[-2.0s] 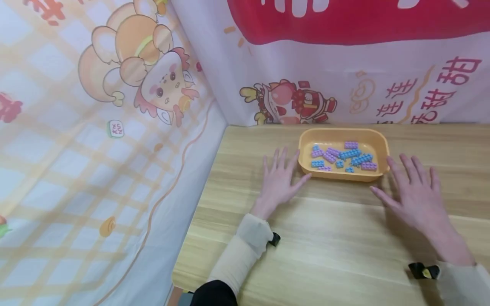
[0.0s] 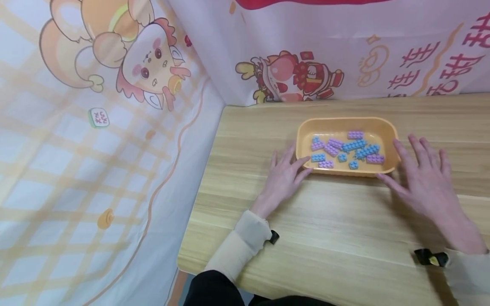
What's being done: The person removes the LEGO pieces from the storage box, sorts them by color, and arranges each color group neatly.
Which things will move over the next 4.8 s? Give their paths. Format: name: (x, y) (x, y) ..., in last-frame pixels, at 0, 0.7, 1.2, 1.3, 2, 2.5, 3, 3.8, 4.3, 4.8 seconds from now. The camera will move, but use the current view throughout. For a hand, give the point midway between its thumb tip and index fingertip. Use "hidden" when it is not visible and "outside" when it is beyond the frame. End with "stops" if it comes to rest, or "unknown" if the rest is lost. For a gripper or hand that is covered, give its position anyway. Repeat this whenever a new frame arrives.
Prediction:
small square blue brick: (315, 140) (315, 140) (315, 140) (315, 140) (315, 140) (315, 140) (315, 140) (315, 140) (306, 140) (304, 139)
left hand: (307, 163) (301, 147) stops

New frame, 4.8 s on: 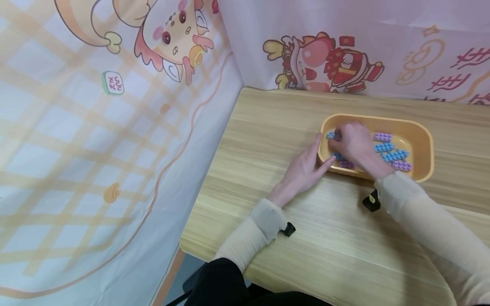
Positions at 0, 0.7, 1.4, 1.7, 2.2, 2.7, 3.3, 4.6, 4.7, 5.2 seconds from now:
small square blue brick: (332, 135) (342, 138) (357, 168) (354, 197) (344, 227) (343, 231) (338, 221) (332, 205) stops
right hand: (328, 141) (336, 144) (354, 174) (352, 203) (341, 231) (340, 234) (335, 224) (329, 205) (329, 205) (367, 187)

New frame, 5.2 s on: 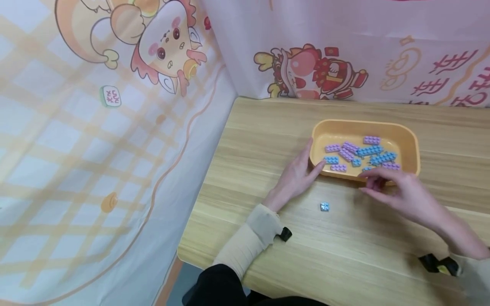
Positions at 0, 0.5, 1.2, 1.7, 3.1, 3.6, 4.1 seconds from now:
blue 2x4 brick: (332, 160) (332, 160) (332, 160) (332, 160) (331, 161) (335, 156) (348, 158)
right hand: (356, 187) (372, 165) (360, 152) (345, 156) (327, 161) (332, 160) (346, 162)

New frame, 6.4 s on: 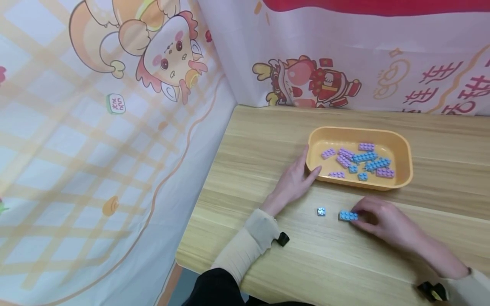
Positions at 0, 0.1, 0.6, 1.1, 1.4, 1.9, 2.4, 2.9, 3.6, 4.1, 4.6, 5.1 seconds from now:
right hand: (346, 218) (345, 219) (343, 218) (341, 218) (341, 217) (361, 198) (376, 178) (377, 164) (372, 157) (369, 156) (366, 156) (363, 156)

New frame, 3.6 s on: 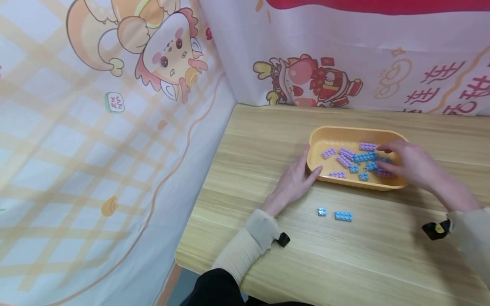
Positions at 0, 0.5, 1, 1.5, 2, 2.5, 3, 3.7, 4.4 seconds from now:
long blue brick with pegs: (366, 157) (366, 157) (365, 156) (365, 156) (367, 156) (374, 156) (382, 166) (382, 188) (379, 214)
right hand: (373, 157) (370, 156) (367, 156) (364, 156) (367, 158) (376, 161) (384, 171) (384, 190) (374, 216)

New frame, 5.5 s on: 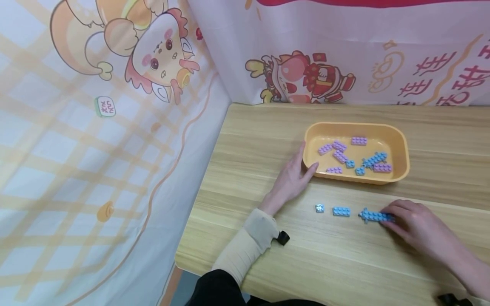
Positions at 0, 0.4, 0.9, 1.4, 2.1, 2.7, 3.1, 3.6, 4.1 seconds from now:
small square blue brick: (350, 164) (350, 164) (350, 164) (350, 164) (350, 164) (350, 164) (350, 164) (350, 164) (361, 158)
right hand: (377, 220) (373, 218) (388, 189) (396, 167) (375, 159) (352, 163) (345, 167) (344, 166) (353, 162)

